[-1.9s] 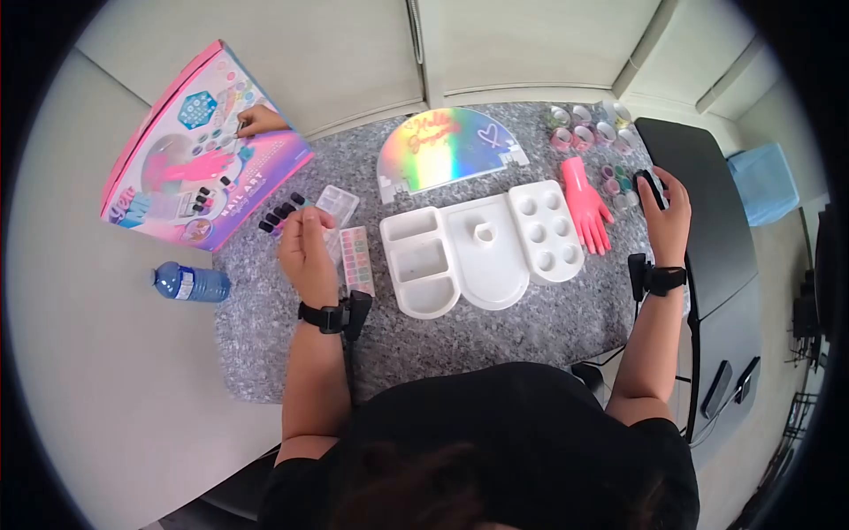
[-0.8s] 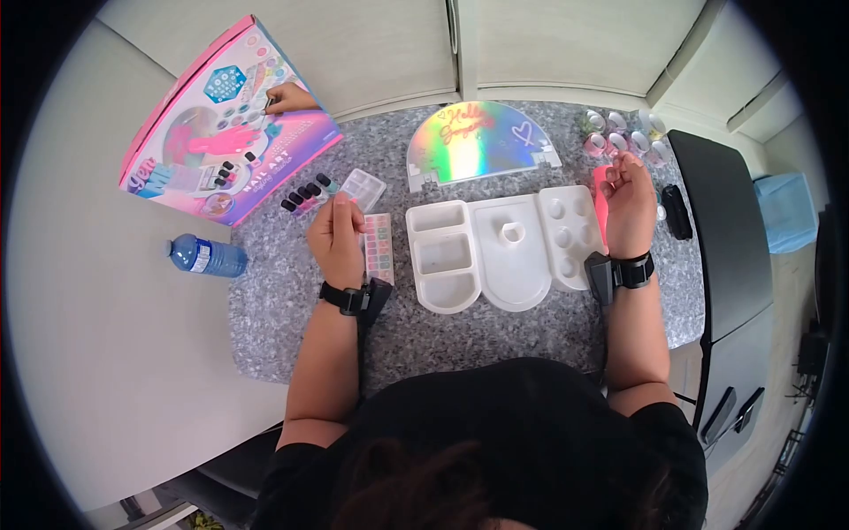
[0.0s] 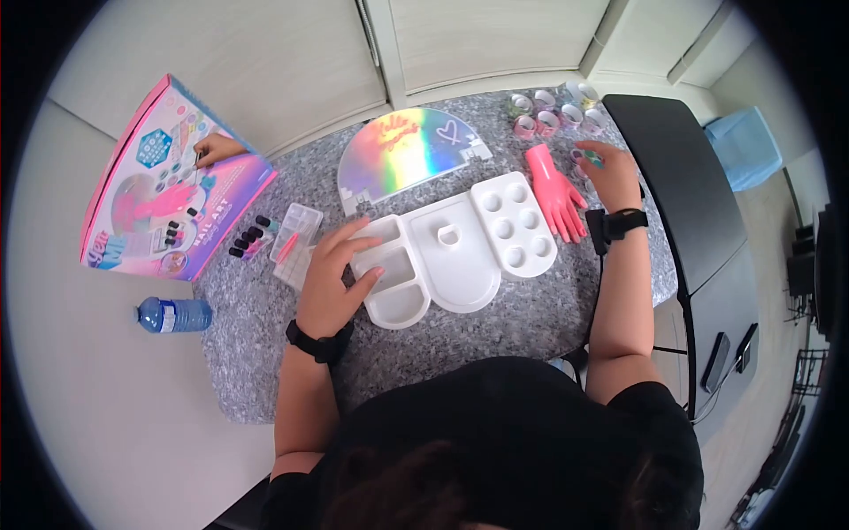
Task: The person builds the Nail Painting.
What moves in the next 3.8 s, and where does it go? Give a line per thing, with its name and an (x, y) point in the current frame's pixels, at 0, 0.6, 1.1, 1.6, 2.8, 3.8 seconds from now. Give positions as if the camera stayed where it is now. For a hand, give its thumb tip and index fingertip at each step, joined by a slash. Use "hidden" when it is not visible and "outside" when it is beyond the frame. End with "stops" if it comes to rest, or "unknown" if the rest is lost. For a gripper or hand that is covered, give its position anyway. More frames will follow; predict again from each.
purple glitter pot: (577, 155) (567, 146) (491, 200) stops
green glitter pot: (593, 158) (593, 158) (593, 158) (592, 151) (516, 191) (516, 191)
pink glitter pot: (582, 170) (582, 170) (582, 170) (582, 170) (582, 171) (503, 227)
right hand: (578, 156)/(578, 143) (560, 148)/(566, 135) (496, 209)/(489, 194) (586, 155)/(590, 140) (584, 177)/(578, 160) (588, 162)/(588, 149)

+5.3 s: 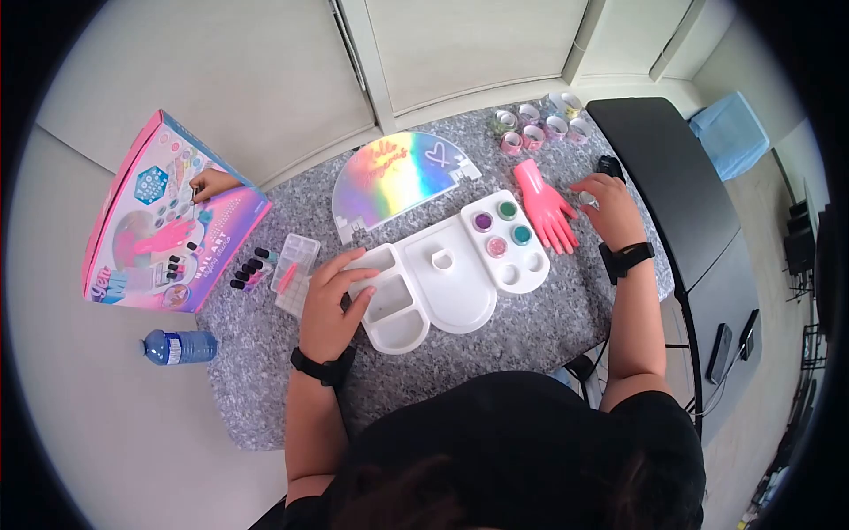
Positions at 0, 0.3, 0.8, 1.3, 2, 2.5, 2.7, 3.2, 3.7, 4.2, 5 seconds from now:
silver glitter pot: (586, 199) (590, 201) (541, 236) (510, 276) (488, 286) stops
white glitter pot: hidden hidden (597, 192) (597, 192) (598, 190) (542, 261) (531, 266) (493, 294) stops
purple nail polish bottle: (241, 285) (241, 285) (241, 285) (241, 285) (241, 285) (241, 285) (241, 285) (240, 284) (239, 283) (322, 309) (333, 323)
left hand: (370, 290)/(372, 271) (370, 289)/(371, 270) (367, 288)/(371, 270) (367, 288)/(371, 270) (367, 289)/(370, 271) (365, 285)/(368, 268) (367, 286)/(369, 269) (238, 278)/(224, 266) (243, 282)/(229, 277) (318, 313)/(304, 295) (263, 287)/(232, 269)
right hand: (587, 205)/(575, 185) (595, 205)/(585, 187) (549, 243)/(551, 221) (521, 284)/(512, 266) (609, 194)/(594, 176) (552, 265)/(548, 246) (545, 269)/(538, 252) (530, 282)/(523, 260) (491, 211)/(485, 192) (476, 233)/(472, 191) (479, 239)/(475, 198)

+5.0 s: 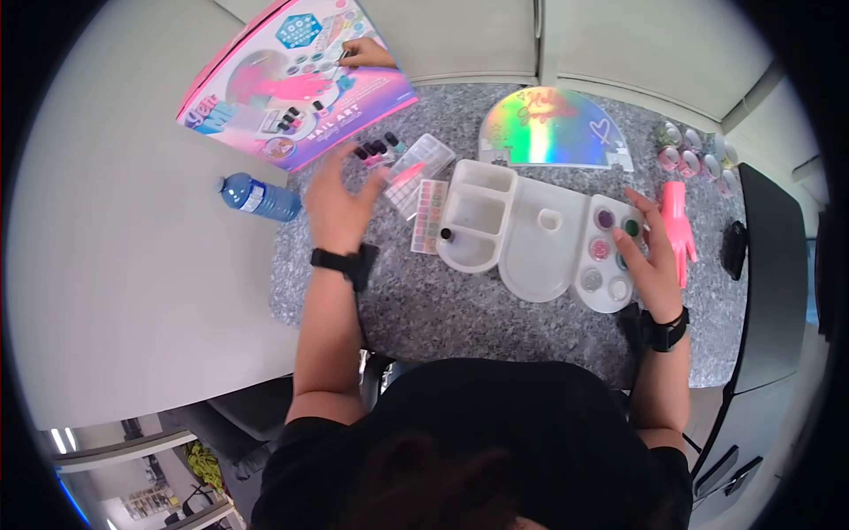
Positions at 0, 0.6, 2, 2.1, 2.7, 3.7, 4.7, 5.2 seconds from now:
hot pink nail polish bottle: (365, 156) (407, 188) (468, 241) stops
light pink nail polish bottle: (374, 154) (374, 154) (360, 158) (379, 169) (476, 249) (484, 244) stops
pale glitter nail polish bottle: (383, 150) (383, 150) (383, 150) (383, 150) (383, 150) (402, 152) (497, 248) (497, 248)
teal nail polish bottle: (395, 143) (395, 143) (395, 143) (395, 143) (395, 143) (395, 143) (398, 153) (401, 162)
left hand: (382, 173)/(356, 143) (393, 185)/(387, 170) (353, 159)/(347, 150) (367, 168)/(360, 158) (470, 255)/(472, 242) (391, 152)/(378, 141) (424, 166)/(423, 144) (389, 167)/(384, 154)
right hand: (614, 231)/(626, 191) (623, 224)/(631, 190) (625, 222)/(630, 190) stops

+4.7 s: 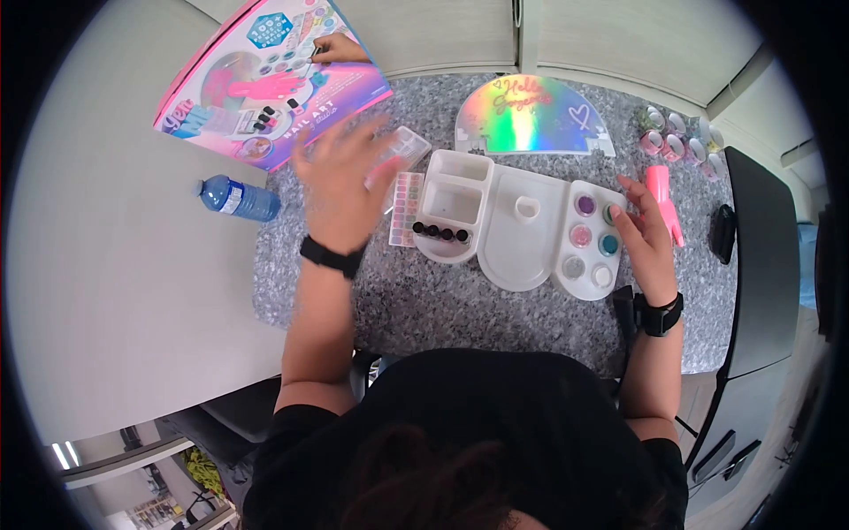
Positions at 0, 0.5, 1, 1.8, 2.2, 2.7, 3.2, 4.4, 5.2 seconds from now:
teal nail polish bottle: (368, 150) (368, 157) (437, 250) (458, 227) stops
green patterned foil roll: (651, 119) (651, 119) (651, 119) (651, 119) (647, 121) (602, 162) (516, 306) (492, 316) (494, 316)
purple patterned foil roll: (675, 123) (675, 123) (675, 123) (675, 123) (665, 121) (621, 140) (544, 278) (495, 314) (492, 319)
white organizer tray: (523, 225) (523, 225) (523, 225) (523, 225) (523, 225) (526, 216) (527, 198) stops
left hand: (398, 160)/(396, 137) (361, 162)/(355, 150) (431, 255)/(431, 239) (435, 273)/(420, 257) (436, 273)/(426, 259) (445, 258)/(434, 247) (465, 266)/(456, 250) (463, 334)/(463, 320) (473, 328)/(471, 276)
right hand: (612, 207)/(619, 178) (612, 207)/(619, 179) (611, 206)/(617, 177) (670, 153)/(673, 128) (662, 121)/(656, 113) (639, 162)/(624, 153) (548, 312)/(541, 304) (534, 338)/(520, 329) (527, 341)/(511, 334)

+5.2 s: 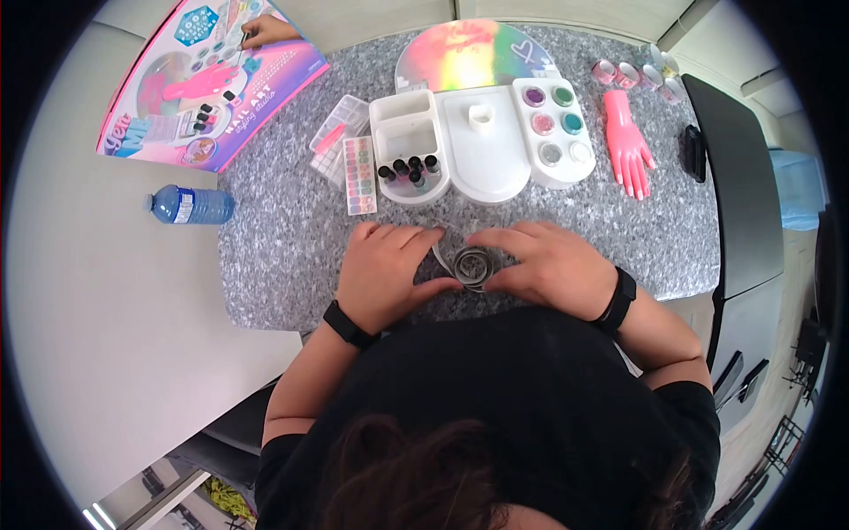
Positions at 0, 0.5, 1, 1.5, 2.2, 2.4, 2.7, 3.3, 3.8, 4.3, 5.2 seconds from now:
green patterned foil roll: (472, 266) (464, 243) (465, 239) (465, 239) (465, 237) (467, 237) (463, 249) stops
purple patterned foil roll: (471, 269) (465, 244) (466, 241) (466, 241) (467, 239) (470, 238) (465, 250) stops
blue patterned foil roll: (651, 56) (651, 56) (654, 56) (643, 27) (542, 257) (531, 252) (491, 250) (467, 238) (460, 244) stops
yellow patterned foil roll: (667, 65) (667, 65) (663, 49) (658, 35) (553, 212) stops
left hand: (453, 283)/(439, 229) (465, 273)/(459, 211) (447, 265)/(444, 216) (429, 264)/(427, 221) (462, 254)/(464, 215) (471, 255)/(475, 215) (466, 268)/(477, 240) (439, 267)/(455, 245) (444, 269)/(428, 249) (443, 268)/(426, 243) (433, 258)/(434, 244)
right hand: (513, 286)/(494, 282) (525, 261)/(501, 246) (664, 54)/(663, 51) (655, 29)/(649, 29) (569, 265)/(552, 247) (556, 279)/(544, 262) (511, 273)/(511, 256) (497, 263)/(480, 251) (495, 267)/(481, 256) (500, 264)/(486, 255) (500, 269)/(491, 264)

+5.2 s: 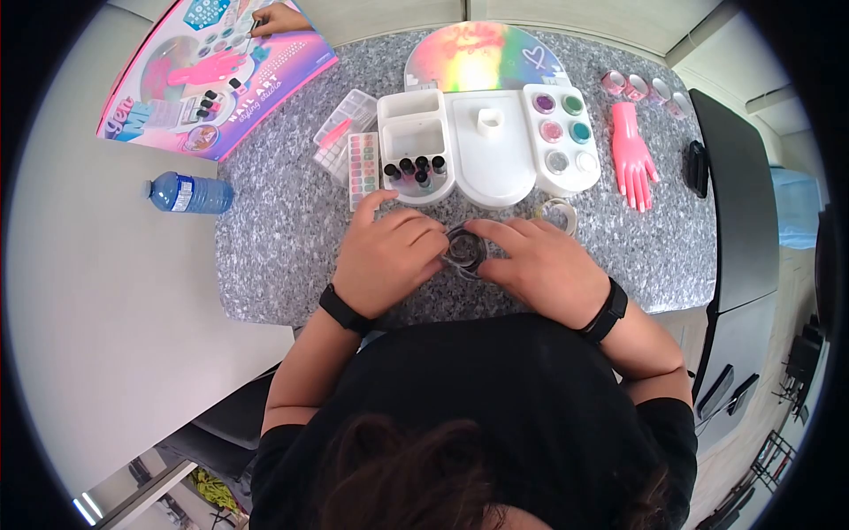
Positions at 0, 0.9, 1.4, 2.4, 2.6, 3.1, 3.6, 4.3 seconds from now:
green patterned foil roll: (464, 248) (468, 249) (470, 242) (485, 240) stops
purple patterned foil roll: (466, 249) (469, 250) (471, 244) (486, 242) stops
blue patterned foil roll: (463, 252) (465, 256) (469, 246) (484, 234) (489, 235) (488, 241) stops
yellow patterned foil roll: (557, 216) (557, 216) (557, 216) (571, 225) (575, 223) (502, 240) (486, 241) (483, 245)
left hand: (435, 259)/(436, 245) (441, 264)/(444, 239) (455, 279)/(449, 216) (471, 268)/(469, 256) (467, 264)/(470, 254) (486, 269)/(494, 234) (457, 272)/(445, 252) (445, 281)/(444, 264)
right hand: (501, 274)/(493, 268) (492, 277)/(494, 276) (491, 272)/(482, 263) (561, 249)/(568, 221) (576, 245)/(583, 224) (538, 265)/(525, 253) (532, 267)/(522, 256) (524, 280)/(518, 257)

